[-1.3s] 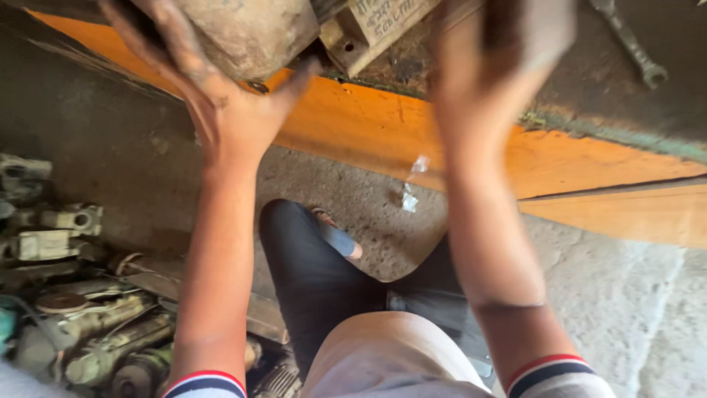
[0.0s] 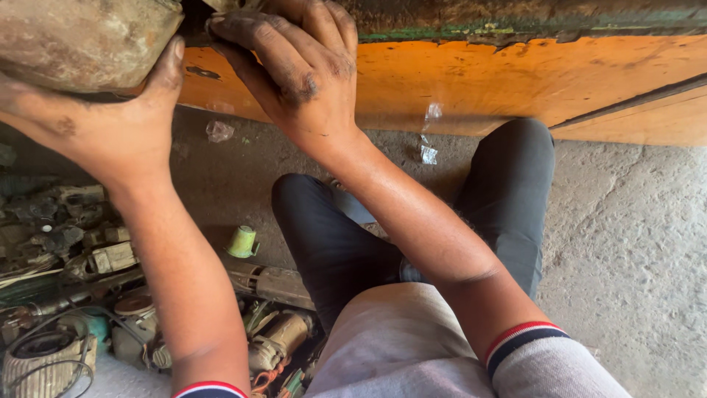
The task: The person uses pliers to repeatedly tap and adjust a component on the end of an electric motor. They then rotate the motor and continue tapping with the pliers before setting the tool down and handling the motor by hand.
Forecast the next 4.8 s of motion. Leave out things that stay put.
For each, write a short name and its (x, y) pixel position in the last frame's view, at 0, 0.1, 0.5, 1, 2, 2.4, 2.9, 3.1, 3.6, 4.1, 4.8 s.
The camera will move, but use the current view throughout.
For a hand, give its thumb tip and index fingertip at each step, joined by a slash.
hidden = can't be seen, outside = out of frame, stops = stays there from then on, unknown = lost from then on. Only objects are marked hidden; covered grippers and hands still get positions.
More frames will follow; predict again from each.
electric motor with rusty grey end cover: (88, 40) (92, 41) (100, 37) (105, 29) (110, 30) (100, 25) (107, 18) (105, 17) (108, 23) (105, 23) (100, 14)
left hand: (168, 85)/(2, 64) (171, 82)/(2, 65) (178, 74)/(10, 53) (178, 75)/(10, 44) (179, 78)/(17, 69) (174, 77)/outside (170, 84)/(12, 52) (171, 80)/(8, 54) (173, 79)/(4, 53) (171, 85)/(9, 55) (169, 90)/(6, 65)
right hand: (226, 46)/(225, 23) (224, 46)/(225, 19) (218, 42)/(222, 12) (223, 32)/(229, 12) (227, 30)/(227, 7) (218, 25)/(220, 2) (221, 31)/(222, 9) (224, 30)/(220, 6) (222, 35)/(222, 6) (216, 38)/(220, 7) (220, 26)/outside

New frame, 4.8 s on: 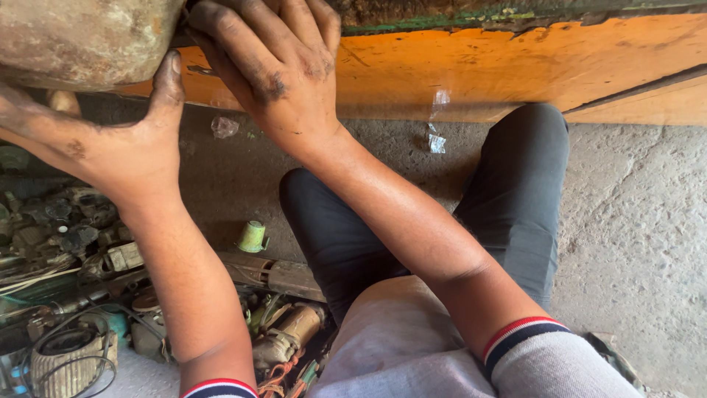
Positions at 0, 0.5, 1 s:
left hand: (168, 105)/(6, 96) (167, 70)/outside (161, 68)/(26, 52)
right hand: (205, 36)/(202, 6) (225, 44)/(211, 11) (230, 43)/(223, 10)

